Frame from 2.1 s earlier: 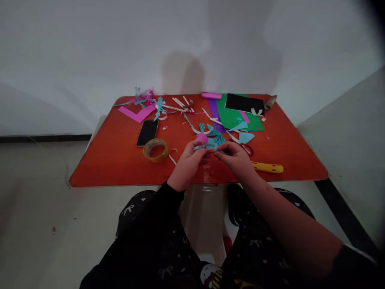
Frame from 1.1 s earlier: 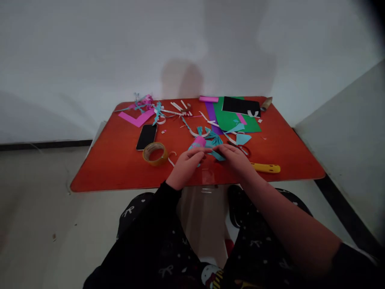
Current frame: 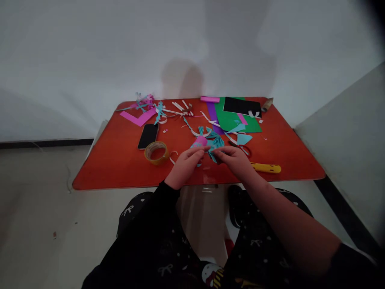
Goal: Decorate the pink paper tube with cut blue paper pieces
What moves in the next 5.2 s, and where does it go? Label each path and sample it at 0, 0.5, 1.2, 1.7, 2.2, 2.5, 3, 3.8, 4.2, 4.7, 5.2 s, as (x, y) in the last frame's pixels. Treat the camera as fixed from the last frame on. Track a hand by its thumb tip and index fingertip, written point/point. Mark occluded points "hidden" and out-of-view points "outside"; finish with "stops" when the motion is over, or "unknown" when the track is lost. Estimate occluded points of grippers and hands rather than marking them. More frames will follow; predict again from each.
pink paper tube with blue decorations: (200, 146) (200, 146) (200, 145) (206, 140) (212, 144) (213, 150) (212, 151) (202, 148) (201, 152) (201, 150) (199, 149)
pleated blue paper piece: (212, 153) (213, 152) (212, 146) (217, 145) (219, 153) (215, 160) (215, 157) (208, 151) (208, 150) (208, 153) (207, 154)
left hand: (204, 150)/(210, 148) (207, 151)/(210, 147) (203, 144)/(207, 151) (207, 150)/(214, 149) (210, 155)/(214, 161) (213, 157)/(209, 168) (207, 157)/(212, 158) (205, 152)/(204, 150) (201, 152)/(198, 147) (204, 157)/(198, 148) (205, 158)/(198, 149)
right hand: (212, 152)/(211, 155) (213, 154)/(212, 149) (216, 147)/(214, 144) (220, 142)/(214, 140) (218, 148)/(216, 142) (214, 156)/(210, 143) (214, 149)/(212, 145) (207, 149)/(211, 151) (211, 148)/(215, 147) (209, 156)/(210, 154) (207, 156)/(209, 155)

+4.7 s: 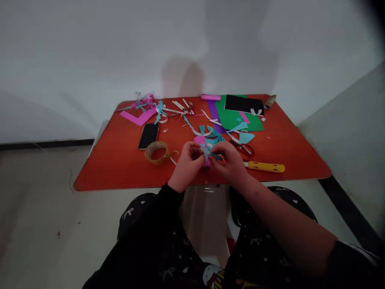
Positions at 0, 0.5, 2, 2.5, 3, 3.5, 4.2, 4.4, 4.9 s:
pink paper tube with blue decorations: (203, 150) (201, 149) (204, 150) (207, 146) stops
pleated blue paper piece: (209, 153) (209, 154) (216, 147) (221, 149) (219, 152) stops
left hand: (206, 157)/(200, 148) (207, 158)/(200, 149) (211, 150)/(198, 138) (215, 151)/(195, 127) (218, 151)/(196, 126) (222, 153)/(197, 125) (220, 148)/(201, 126) stops
right hand: (210, 156)/(212, 154) (209, 156)/(210, 155) (220, 147)/(226, 143) (227, 148)/(231, 144) (222, 149)/(227, 145) (221, 150)/(226, 145) (218, 149)/(222, 146) stops

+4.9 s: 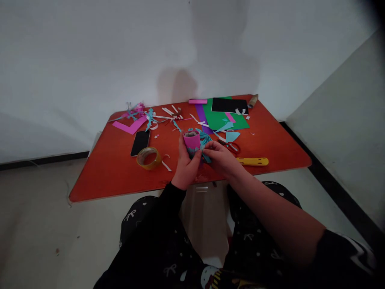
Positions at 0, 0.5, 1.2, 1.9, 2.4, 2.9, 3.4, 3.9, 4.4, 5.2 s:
pleated blue paper piece: (204, 153) (205, 156) (207, 158) (201, 157) (201, 158) (202, 157) (200, 152) (196, 153) (198, 153) (199, 152)
left hand: (202, 149)/(185, 130) (203, 153)/(188, 130) (203, 157)/(193, 133) (198, 154)/(188, 133) (198, 156)/(187, 135) (201, 152)/(187, 134) (197, 149)/(183, 134) (194, 148)/(176, 133) (197, 149)/(181, 133) (197, 148)/(181, 133)
right hand: (202, 150)/(207, 149) (204, 152)/(207, 150) (205, 154)/(209, 153) (197, 152)/(203, 152) (197, 150)/(203, 153) (198, 149)/(203, 154) (198, 148)/(201, 150) (197, 154)/(190, 147) (200, 152)/(193, 146) (204, 150)/(195, 145)

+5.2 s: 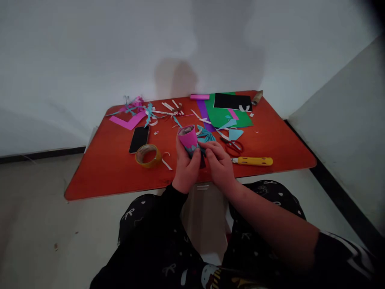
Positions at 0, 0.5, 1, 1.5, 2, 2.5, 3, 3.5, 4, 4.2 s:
pink paper tube with blue decorations: (189, 143) (189, 143) (194, 144) (210, 165) (212, 173) (213, 174) (215, 178) (207, 172) (197, 156) (197, 155)
pleated blue paper piece: (202, 151) (200, 149) (205, 148) (209, 180) (208, 187) (208, 189) (211, 192) (206, 185) (198, 164) (198, 163)
left hand: (200, 147)/(182, 130) (198, 147)/(181, 131) (201, 152)/(179, 127) (207, 178)/(209, 144) (206, 183)/(214, 155) (207, 185)/(217, 158) (213, 188)/(219, 153) (207, 177)/(210, 145) (196, 158)/(194, 137) (196, 157)/(193, 135)
right hand: (207, 149)/(198, 144) (203, 151)/(198, 144) (209, 143)/(204, 140) (212, 140)/(209, 139) (206, 157)/(205, 157) (208, 158)/(207, 158) (212, 158)/(211, 160) (217, 143)/(220, 143) (214, 143)/(219, 142) (206, 150)/(212, 148)

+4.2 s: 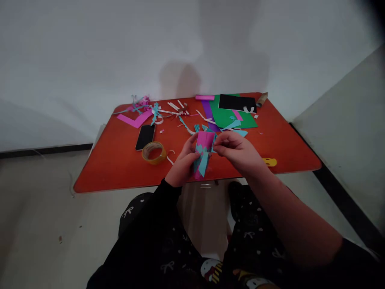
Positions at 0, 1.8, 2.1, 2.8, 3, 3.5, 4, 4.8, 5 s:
pink paper tube with blue decorations: (203, 153) hidden hidden hidden (195, 153) (193, 144) (191, 145) (192, 143) (192, 142)
pleated blue paper piece: (203, 161) hidden hidden hidden (199, 159) (199, 152) (198, 151) hidden hidden
right hand: (212, 147)/(218, 146) (212, 151)/(215, 150) (214, 152)/(213, 151) (204, 154)/(204, 155) (201, 155)/(206, 158) (204, 147)/(206, 150) (201, 149)/(207, 153) (206, 151)/(216, 154) (208, 152)/(218, 154)

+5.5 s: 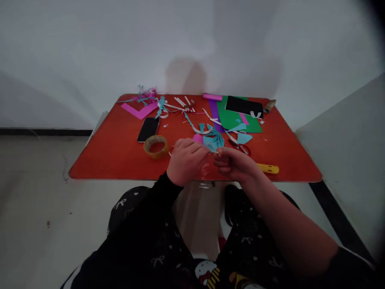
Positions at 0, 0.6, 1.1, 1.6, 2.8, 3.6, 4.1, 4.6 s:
pink paper tube with blue decorations: (197, 140) (197, 140) (197, 141) (195, 147) (199, 145) (197, 146) (193, 151) (193, 151)
pleated blue paper piece: hidden hidden hidden (197, 155) (197, 144) (194, 147) (189, 147) (189, 147)
left hand: (209, 154)/(207, 155) (208, 155)/(208, 155) (209, 155)/(208, 156) (199, 149)/(197, 149) (196, 139)/(202, 141) (194, 141)/(199, 143) (186, 138)/(183, 131) (192, 171)/(193, 172)
right hand: (217, 153)/(227, 156) (220, 154)/(229, 157) (221, 155)/(230, 156) (227, 151)/(237, 154) (221, 143)/(223, 141) (231, 139)/(230, 142) (230, 137)/(226, 145) (243, 150)/(244, 155)

